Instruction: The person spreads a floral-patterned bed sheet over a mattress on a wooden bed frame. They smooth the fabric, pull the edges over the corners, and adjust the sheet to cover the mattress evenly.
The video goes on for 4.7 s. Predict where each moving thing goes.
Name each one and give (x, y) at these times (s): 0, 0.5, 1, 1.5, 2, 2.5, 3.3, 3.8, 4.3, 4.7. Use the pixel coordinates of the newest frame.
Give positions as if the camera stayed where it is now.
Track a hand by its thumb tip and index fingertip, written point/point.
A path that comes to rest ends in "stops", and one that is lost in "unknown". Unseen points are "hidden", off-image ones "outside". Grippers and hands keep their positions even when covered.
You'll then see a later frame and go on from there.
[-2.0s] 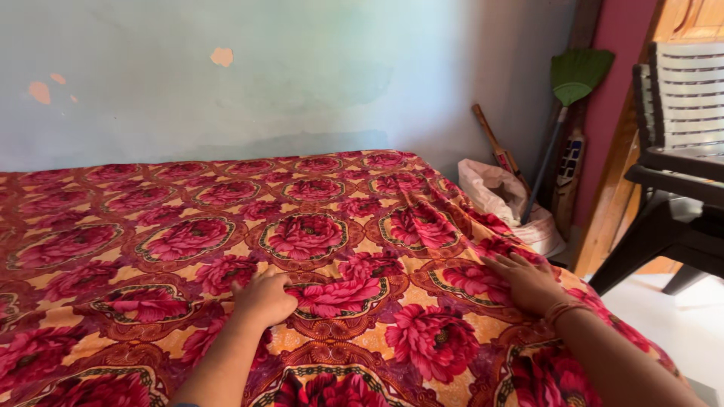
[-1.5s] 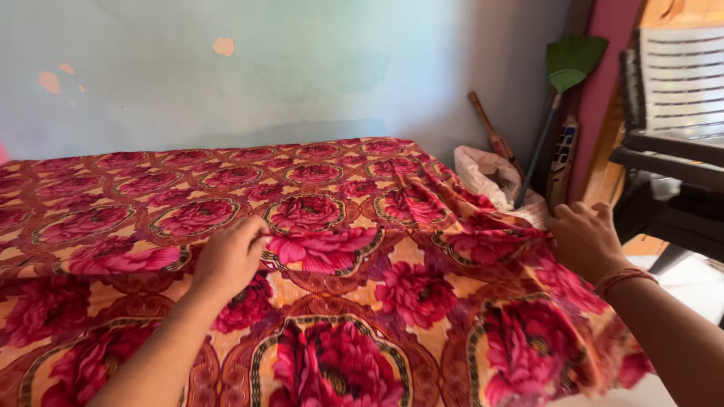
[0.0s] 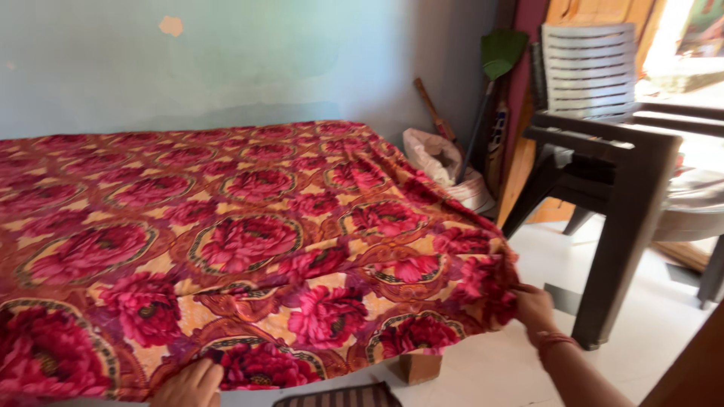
red floral bed sheet: (221, 213) (226, 209) (222, 214) (224, 216) (216, 217) (214, 212) (224, 204) (226, 212) (235, 201) (242, 201)
left hand: (214, 385)/(220, 364) (229, 385)/(231, 361) (241, 331)/(248, 333) (267, 346)/(277, 343) (276, 320)/(287, 316) (225, 276)/(248, 275) (276, 269)/(276, 254) (278, 279)/(267, 284) (301, 274)/(303, 278) (327, 289)/(318, 290)
right hand: (508, 285)/(505, 281) (500, 335)/(528, 339) (420, 353)/(435, 343) (372, 402)/outside (405, 314)/(387, 306) (440, 268)/(433, 260) (485, 222)/(487, 216) (526, 271)/(529, 289) (446, 228)/(437, 245) (482, 224)/(484, 211)

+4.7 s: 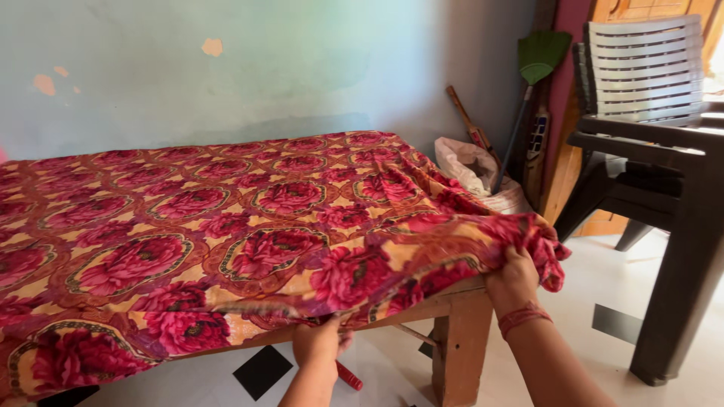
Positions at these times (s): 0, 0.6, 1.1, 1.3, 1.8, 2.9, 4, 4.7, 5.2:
red floral bed sheet: (251, 224) (243, 225) (258, 228) (256, 227) (255, 225) (255, 223) (222, 231) (154, 250) (31, 276)
left hand: (337, 316)/(329, 317) (335, 289)/(335, 289) (337, 293)/(332, 286) (336, 297)/(329, 298) (427, 309)/(408, 277) (440, 321)/(455, 290) (353, 322)/(320, 275) (161, 387)/(164, 337) outside
right hand: (508, 245)/(511, 231) (496, 250)/(480, 251) (507, 255)/(505, 251) (544, 260)/(531, 268) (543, 254)/(546, 258) (564, 257)/(559, 272) (348, 255)/(354, 229) (309, 301)/(324, 267) (147, 357)/(116, 334)

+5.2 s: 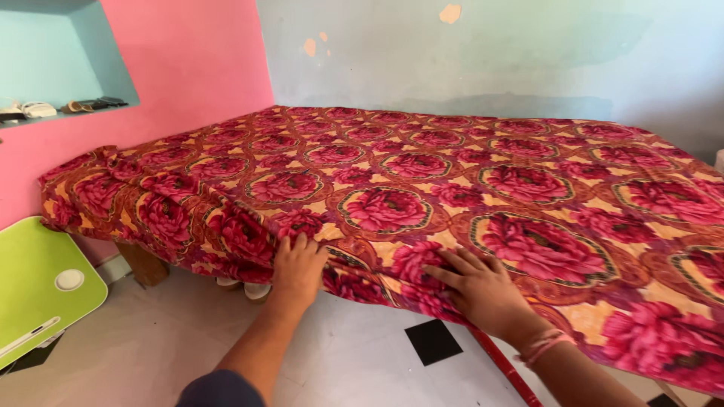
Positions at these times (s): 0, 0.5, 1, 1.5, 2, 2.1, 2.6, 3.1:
left hand: (316, 262)/(321, 253) (312, 317)/(314, 303) (333, 261)/(343, 270) (354, 286)/(328, 297) (339, 267)/(345, 252) (328, 269)/(344, 247) (271, 271)/(300, 269) (302, 271)/(269, 292)
right hand: (448, 294)/(423, 263) (401, 303)/(385, 248) (417, 279)/(387, 241) (404, 280)/(379, 245) (400, 283)/(383, 249) (400, 287)/(381, 255) (392, 320)/(373, 286) (385, 324)/(369, 273)

